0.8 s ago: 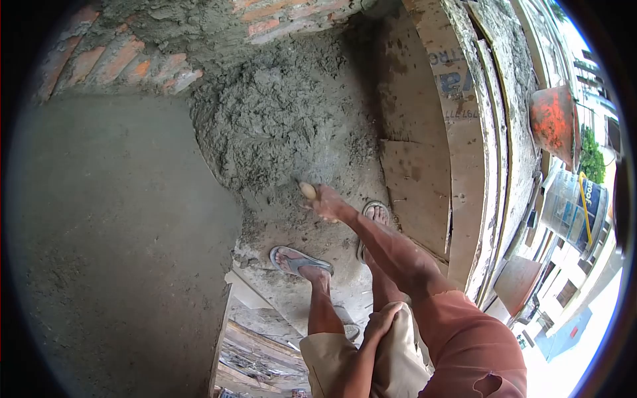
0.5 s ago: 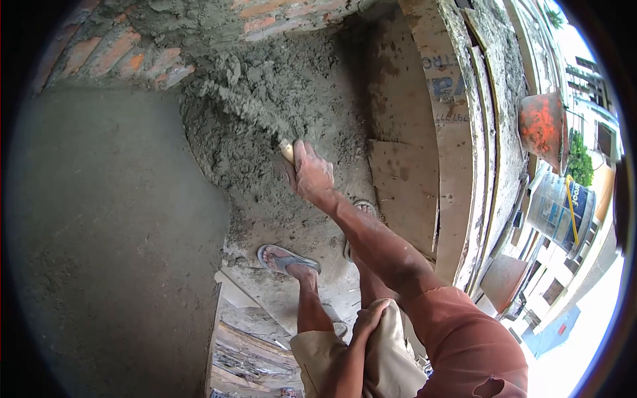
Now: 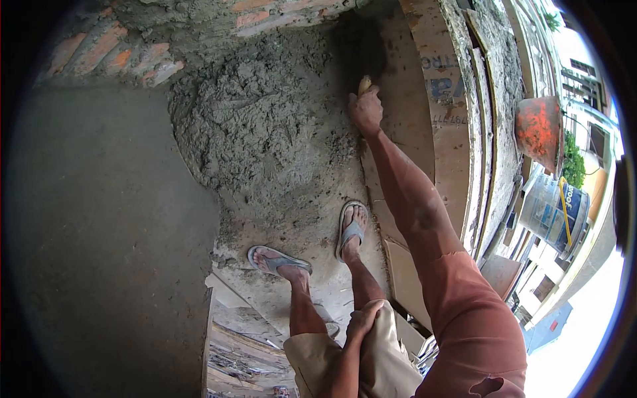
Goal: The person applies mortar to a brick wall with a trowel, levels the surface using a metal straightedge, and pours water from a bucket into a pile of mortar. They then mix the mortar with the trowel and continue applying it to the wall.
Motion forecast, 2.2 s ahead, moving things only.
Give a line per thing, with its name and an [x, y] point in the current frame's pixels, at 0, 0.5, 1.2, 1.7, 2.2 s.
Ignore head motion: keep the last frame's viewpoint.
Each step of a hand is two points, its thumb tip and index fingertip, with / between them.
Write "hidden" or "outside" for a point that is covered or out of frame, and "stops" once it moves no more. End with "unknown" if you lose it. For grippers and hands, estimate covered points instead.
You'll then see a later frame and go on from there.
wooden-handled metal trowel: [366, 70] [353, 70] [336, 72] [302, 82] [316, 163]
left hand: [381, 302]/[363, 315] [381, 301]/[361, 311] [383, 301]/[373, 306] [383, 301]/[361, 316] [383, 302]/[366, 313]
right hand: [352, 96]/[370, 92] [339, 94]/[356, 89] [320, 103]/[334, 95] [319, 121]/[318, 111] [306, 201]/[316, 188]

